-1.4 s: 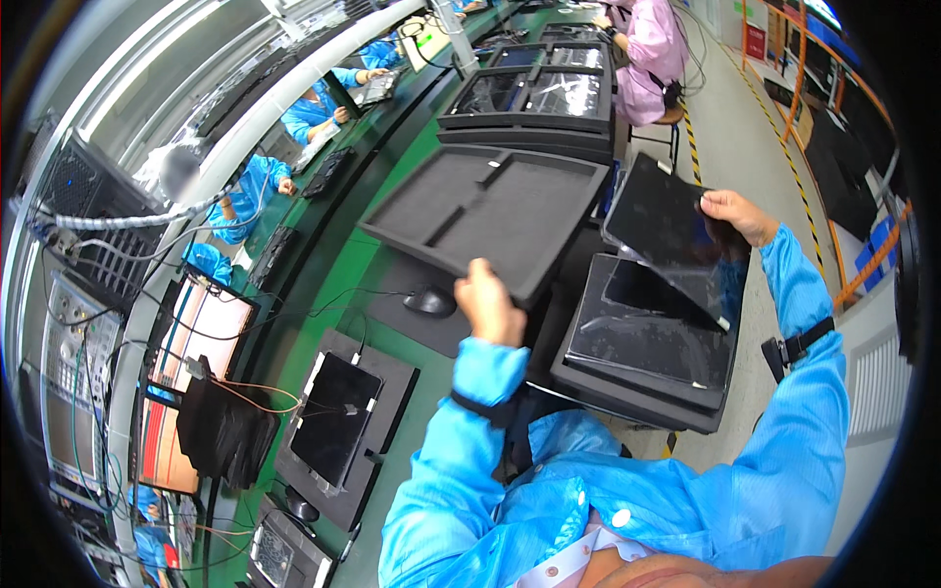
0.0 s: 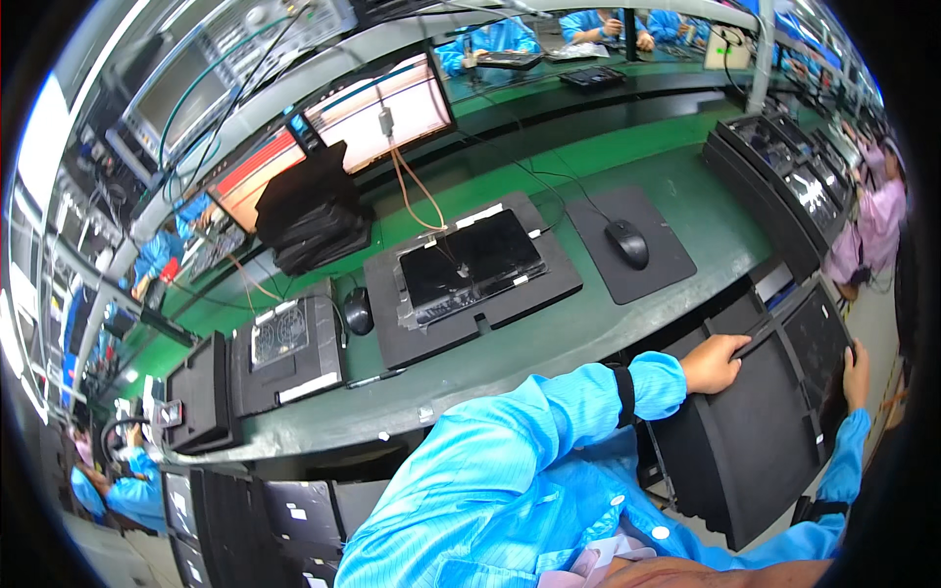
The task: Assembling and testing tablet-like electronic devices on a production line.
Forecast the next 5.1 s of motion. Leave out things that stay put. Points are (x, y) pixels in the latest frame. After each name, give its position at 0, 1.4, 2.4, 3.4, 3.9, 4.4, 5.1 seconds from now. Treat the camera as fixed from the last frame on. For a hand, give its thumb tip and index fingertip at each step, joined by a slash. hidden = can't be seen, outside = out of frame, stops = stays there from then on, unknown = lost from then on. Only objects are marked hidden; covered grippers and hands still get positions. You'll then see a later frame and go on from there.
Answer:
empty black foam tray: (750, 426) (817, 380) (817, 380) hidden hidden hidden hidden
black tablet in protective film: hidden hidden (774, 153) (768, 113) (513, 248) (292, 456) (283, 419)
black cable with white-taped plug: hidden (307, 336) (307, 336) (307, 336) (307, 336) (303, 358) (299, 389)
left hand: (737, 363)/(748, 340) (325, 407)/(317, 398) (291, 424)/(278, 417) (307, 413)/(299, 400) (410, 413)/(463, 333) (311, 475)/(307, 458) (298, 443)/(295, 427)
right hand: (848, 354)/(855, 342) (352, 320)/(361, 292) (787, 146)/(795, 160) (796, 99)/(794, 104) (271, 182)/(318, 192) (361, 332)/(350, 324) (321, 388)/(315, 380)

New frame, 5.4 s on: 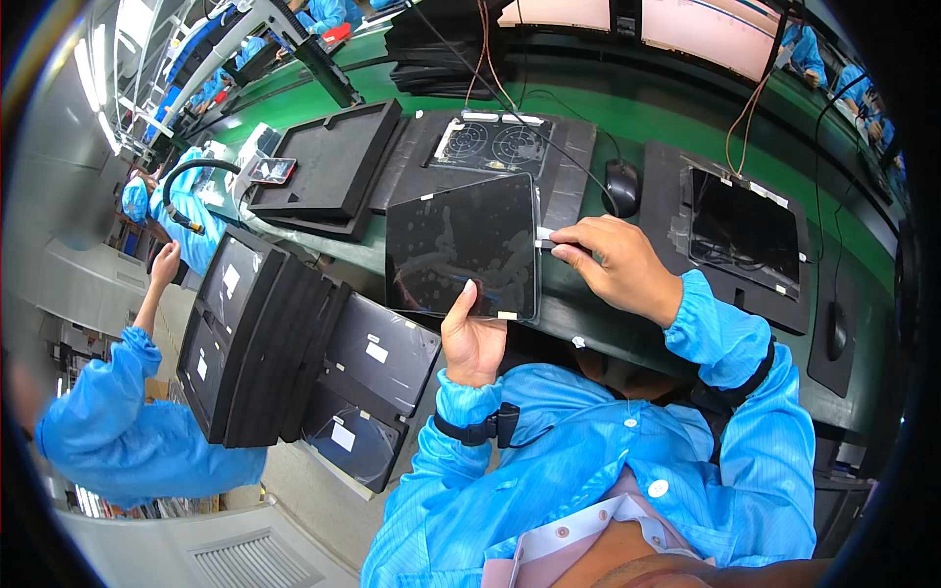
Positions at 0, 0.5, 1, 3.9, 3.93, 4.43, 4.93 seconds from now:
black tablet in protective film: (462, 247) (473, 230) (497, 158) stops
black pen: (602, 268) (602, 268) (602, 268) (348, 394) (353, 383) (396, 317) (393, 313)
black cable with white-taped plug: (547, 238) (565, 234) (579, 162) hidden hidden hidden hidden
left hand: (467, 284)/(471, 260) (486, 254)/(494, 239) (509, 178)/(521, 202) unknown
right hand: (562, 257)/(559, 243) (568, 244)/(569, 226) (557, 215)/(567, 167) (340, 392)/(346, 393) (340, 385)/(346, 385) (379, 321)/(387, 326) (378, 315)/(384, 318)

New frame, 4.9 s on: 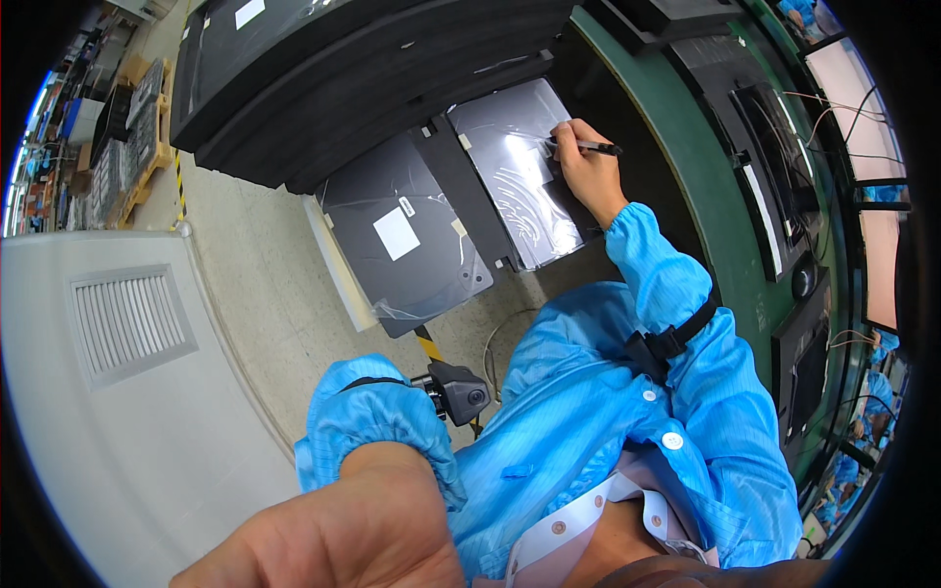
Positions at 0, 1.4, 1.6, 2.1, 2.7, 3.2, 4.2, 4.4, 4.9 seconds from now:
black pen: (585, 146) (784, 317) (786, 312) (787, 302) (776, 313) stops
right hand: (558, 128)/(552, 135) (735, 321)/(750, 318) (743, 313)/(749, 312) (738, 308)/(753, 295) (778, 447)/(785, 443) (779, 534)/(776, 527) (663, 428)/(668, 406) (677, 417)/(685, 398) (661, 393)/(663, 371)

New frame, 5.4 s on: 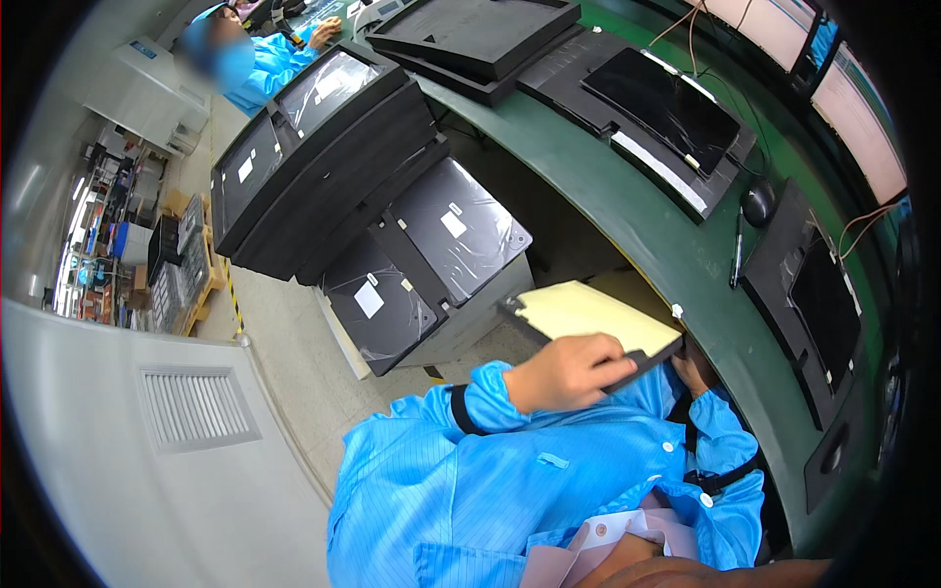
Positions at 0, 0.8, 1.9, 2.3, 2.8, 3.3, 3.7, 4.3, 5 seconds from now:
black tablet in protective film: (826, 309) (826, 309) (834, 323) (849, 333) (520, 191) (479, 216) (565, 219) stops
black foam tray with yellow underside: (591, 326) (425, 266) (413, 285) stops
black cable with white-taped plug: hidden hidden (848, 366) (864, 378) (835, 395) stops
left hand: (602, 381)/(630, 362) (476, 330)/(452, 266) (794, 350)/(817, 305) (814, 347)/(839, 327) (455, 189)/(467, 190) (446, 200)/(406, 179) (708, 321)/(714, 317) (708, 289)/(707, 286) (702, 282)/(699, 282)
right hand: (666, 346)/(680, 321) (602, 374)/(603, 354) (837, 371)/(839, 362) (852, 373)/(859, 368) (849, 455)/(862, 441) unknown

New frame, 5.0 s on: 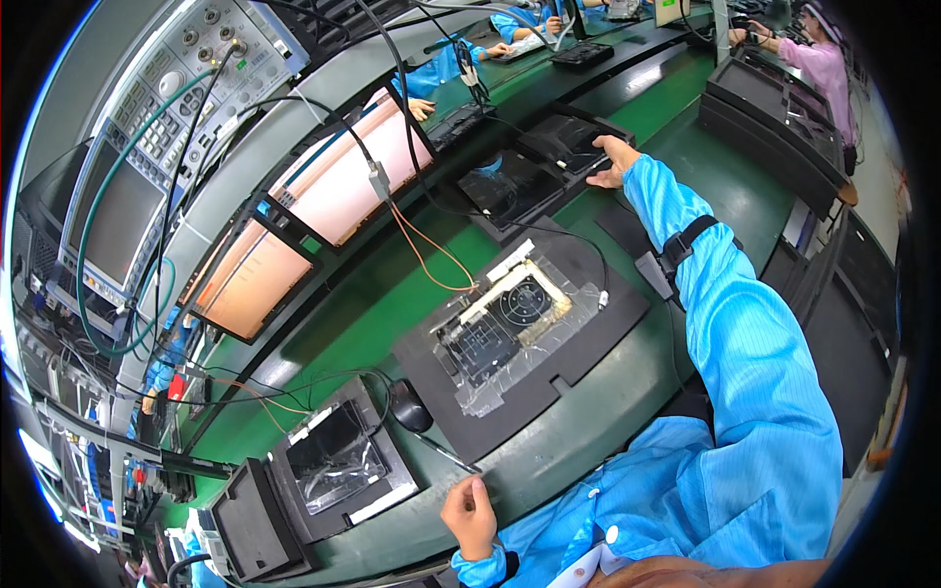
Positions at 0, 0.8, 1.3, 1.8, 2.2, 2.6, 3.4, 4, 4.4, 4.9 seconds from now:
black foam tray for two tablets: (541, 171) (675, 158) (734, 191) (721, 191) stops
black tablet in protective film: (573, 143) (724, 161) (779, 210) (756, 198) (633, 294) (470, 480) (436, 479) (485, 422) (518, 324) (519, 321)
black tablet in protective film: (507, 187) (624, 140) (691, 159) stops
black cable with white-taped plug: (603, 298) (603, 298) (603, 298) (603, 298) (603, 298) (603, 298) (504, 450) (566, 359) (582, 265) (574, 262)
left hand: (476, 480)/(477, 479) (480, 475)/(482, 473) (481, 474)/(484, 472) (559, 509)/(559, 499) (539, 461)/(609, 402) (479, 511)/(473, 488) (440, 516)/(431, 494) (501, 436)/(507, 415) (544, 328)/(562, 320) (534, 396)/(456, 356)
right hand: (592, 141)/(603, 154) (714, 165)/(701, 170) (711, 181)/(725, 173) (756, 220)/(767, 210) (715, 270)/(699, 268) (626, 296)/(594, 261) (518, 449)/(505, 437) (579, 370)/(569, 352) (612, 315)/(582, 260) (610, 313)/(577, 260)

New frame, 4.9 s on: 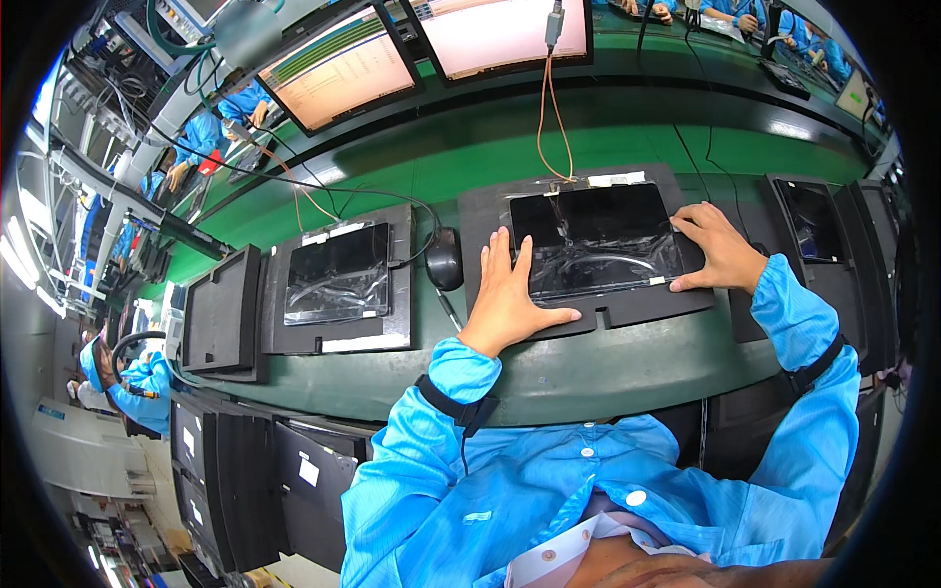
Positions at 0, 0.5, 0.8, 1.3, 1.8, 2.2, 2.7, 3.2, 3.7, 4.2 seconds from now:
black tablet in protective film: (337, 275) (337, 275) (325, 286) (250, 488) (328, 537) (309, 529) (308, 535) (308, 535) (308, 535) hidden
black cable with white-taped plug: (398, 265) (408, 265) (388, 258) (376, 312) (376, 312) (376, 312) (376, 312) (376, 312) (376, 312) hidden
left hand: (569, 318)/(520, 235) (395, 319)/(356, 285) (364, 317)/(334, 284) (260, 502)/(254, 491) (308, 542)/(291, 548) (335, 506)/(310, 509) (337, 502)/(306, 504) (392, 467)/(358, 445) (448, 381)/(422, 356) (432, 381)/(411, 356)
right hand: (679, 290)/(678, 223) (427, 273)/(427, 253) (389, 267)/(394, 252) (429, 258)/(428, 225) (449, 272)/(448, 230) (444, 274)/(444, 232) (446, 274)/(447, 234) (446, 274)/(447, 233) (440, 277)/(441, 236) (421, 277)/(429, 240)

